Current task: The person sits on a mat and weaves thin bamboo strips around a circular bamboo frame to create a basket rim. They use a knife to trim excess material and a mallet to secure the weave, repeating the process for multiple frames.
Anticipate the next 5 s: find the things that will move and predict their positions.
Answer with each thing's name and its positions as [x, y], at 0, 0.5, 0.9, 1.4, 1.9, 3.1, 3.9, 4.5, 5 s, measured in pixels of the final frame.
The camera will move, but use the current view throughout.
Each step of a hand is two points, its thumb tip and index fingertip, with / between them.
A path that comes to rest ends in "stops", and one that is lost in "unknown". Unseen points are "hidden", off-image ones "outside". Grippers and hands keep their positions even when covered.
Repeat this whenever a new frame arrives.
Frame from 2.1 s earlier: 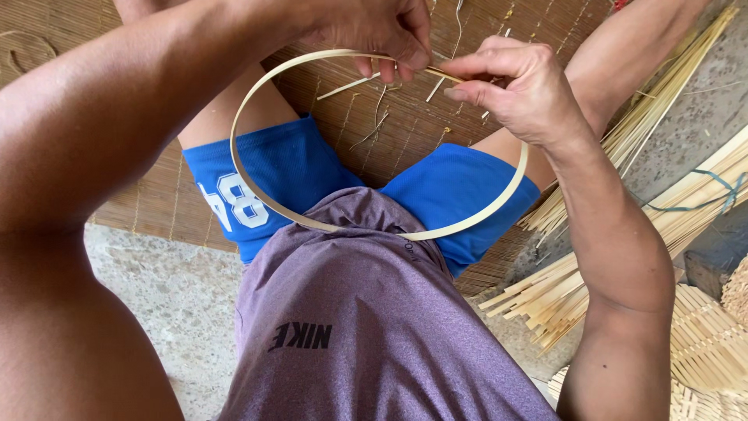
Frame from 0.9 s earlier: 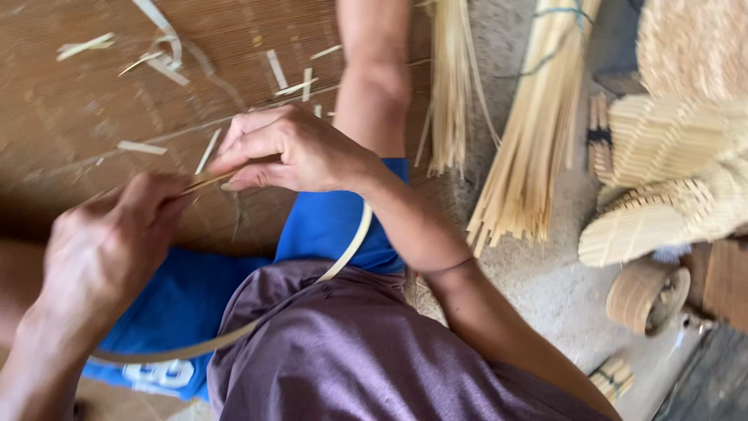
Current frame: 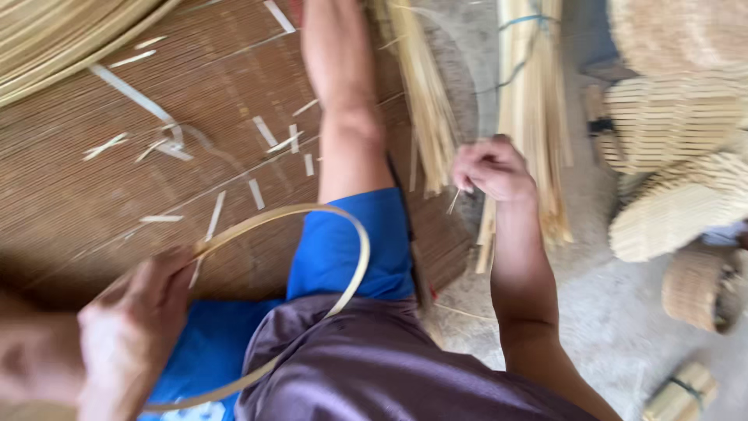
bamboo hoop: [358, 276] [349, 289] [347, 290] [336, 295] [340, 279] [340, 294] [339, 273] stops
thin bamboo binding strip: [470, 105] [287, 49] [234, 17] [169, 98] [192, 159] [259, 358] [241, 121] [195, 153] [199, 173]
left hand: [187, 268]/[180, 261] [221, 288]/[220, 268] [189, 281]/[182, 272] [199, 286]/[191, 271] [223, 320]/[217, 287] [219, 318]/[222, 291] [199, 291]/[197, 264] [194, 215]/[196, 211] [217, 194]/[212, 193]
right hand: [444, 147]/[439, 141] [223, 232]/[215, 229] outside [200, 235]/[169, 221] [218, 223]/[230, 229] [231, 287]/[229, 274] [245, 189]/[232, 192] [245, 198]/[228, 192] [232, 198]/[218, 194]

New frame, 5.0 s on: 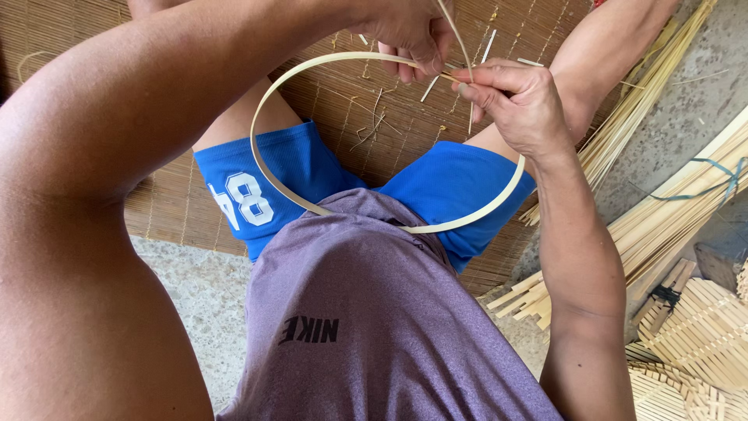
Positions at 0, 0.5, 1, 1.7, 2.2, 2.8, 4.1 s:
bamboo hoop: [458, 222] [452, 223] [523, 174] [525, 211] [542, 212] [564, 180] [544, 187]
thin bamboo binding strip: [462, 44] outside outside outside outside outside [431, 198]
left hand: [437, 73]/[431, 67] [400, 72]/[394, 60] [400, 81]/[410, 71] [418, 137]/[458, 110] [429, 152]/[470, 121] [423, 151]/[457, 122] [426, 116]/[425, 94]
right hand: [456, 90]/[450, 75] [430, 80]/[426, 73] [468, 66]/[455, 57] [503, 38]/[490, 47] [479, 60]/[470, 66] [458, 147]/[449, 116] [454, 121]/[452, 109]

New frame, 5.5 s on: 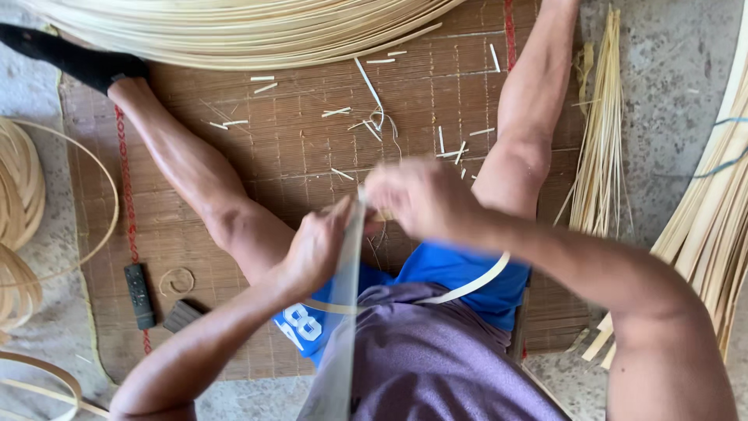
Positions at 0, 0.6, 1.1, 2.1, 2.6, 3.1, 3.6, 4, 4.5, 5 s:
bamboo hoop: [479, 282] [498, 234] [485, 272] [579, 132] [456, 238] [445, 254] [321, 242] [392, 254] [303, 314] [356, 306]
thin bamboo binding strip: [347, 292] [370, 260] [323, 148] [481, 92] [419, 178] [513, 182] [399, 110] [381, 82] [444, 95] hidden
knife with a long wooden handle: hidden hidden hidden hidden hidden hidden hidden [502, 256] [445, 227] [430, 231]
left hand: [371, 223]/[364, 210] [369, 216]/[373, 224] [370, 232]/[359, 222] [351, 137]/[347, 122] [349, 218]/[340, 203] [316, 217]/[333, 226] [298, 142]/[297, 140] [305, 126]/[304, 129] [345, 150]/[345, 143] [348, 157]/[344, 156]
right hand: [366, 199]/[366, 197] [383, 253]/[366, 237] [345, 200]/[348, 198] [368, 120]/[365, 118] [386, 198]/[394, 189] [376, 210]/[392, 211] [571, 163]/[572, 163] [522, 205]/[530, 200] [378, 170]/[360, 135] [370, 171]/[356, 145]

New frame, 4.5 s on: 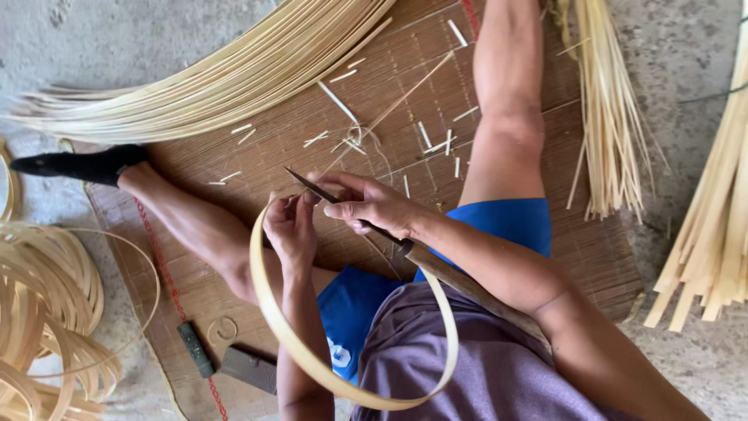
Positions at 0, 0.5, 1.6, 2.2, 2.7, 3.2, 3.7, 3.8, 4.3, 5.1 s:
bamboo hoop: [310, 363] [357, 342] [230, 175] [216, 172] [231, 167] [216, 155] [176, 323] [184, 335] [257, 342] [365, 188]
thin bamboo binding strip: [392, 111] hidden [412, 51] stops
knife with a long wooden handle: [411, 249] [393, 253] [299, 263] [303, 251] [308, 256] [416, 265] [433, 254] [348, 245] [326, 244] [546, 225]
left hand: [309, 195]/[307, 189] [313, 201]/[309, 202] [292, 229]/[290, 221] [307, 229]/[300, 221] [312, 228]/[306, 220] [260, 227]/[254, 205] [257, 222]/[263, 212] [273, 222]/[279, 215] [313, 224]/[315, 216] [262, 211]/[256, 201]
right hand: [335, 212]/[314, 180] [332, 212]/[315, 190] [312, 254]/[285, 209] [316, 242]/[290, 198] [328, 248]/[299, 208] [397, 156]/[379, 109] [397, 199]/[379, 167] [359, 245]/[340, 213] [333, 246]/[318, 207] [538, 146]/[559, 118]

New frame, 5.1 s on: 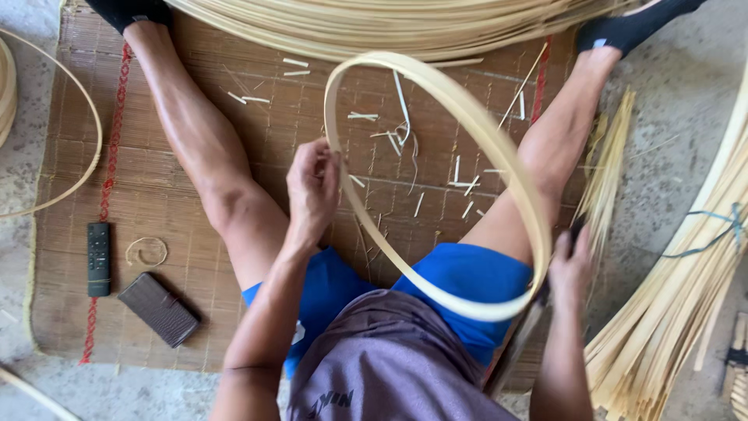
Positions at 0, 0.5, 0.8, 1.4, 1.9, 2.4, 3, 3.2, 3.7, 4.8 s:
bamboo hoop: [438, 187] [397, 163] [356, 168] [379, 135] [437, 77] [446, 139] [455, 121] [385, 31] [393, 35] hidden
knife with a long wooden handle: [540, 298] hidden hidden hidden [515, 295] stops
left hand: [335, 155]/[334, 143] [331, 104]/[331, 92] [334, 74]/[311, 83] [324, 80]/[292, 11] [296, 112]/[324, 109] [327, 141]/[315, 94] [334, 142]/[327, 94] [272, 104]/[243, 65] [305, 133]/[281, 95] [235, 110]/[246, 104]
right hand: [563, 233]/[588, 220] [511, 140]/[509, 101] [462, 165]/[461, 128] [492, 155]/[504, 121] [532, 109]/[561, 81] [506, 12]/[519, 34] outside [536, 44]/outside [499, 85]/[534, 47] [440, 135]/[431, 130]

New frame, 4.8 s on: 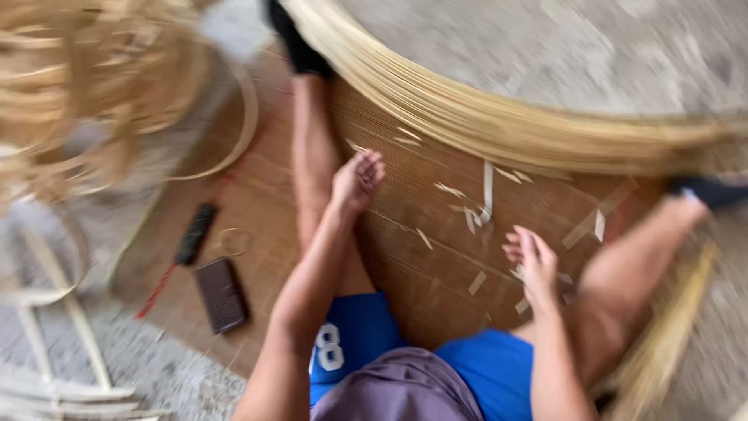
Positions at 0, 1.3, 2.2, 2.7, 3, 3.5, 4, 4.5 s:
long flat bamboo strip: hidden [448, 130] [493, 207] [473, 309] [468, 322] [426, 363] [426, 356] [426, 355]
long flat bamboo strip: hidden [506, 159] [533, 166] stops
left hand: [360, 154]/[371, 152] [430, 119]/[437, 132] [396, 116]/[416, 111] [321, 111]/[330, 97] [327, 103]/[330, 87] [470, 224]/[468, 227] [474, 232]/[471, 236] [477, 236]/[475, 238]
right hand: [524, 239]/[515, 231] [520, 251]/[511, 242] [705, 308]/[685, 303] unknown

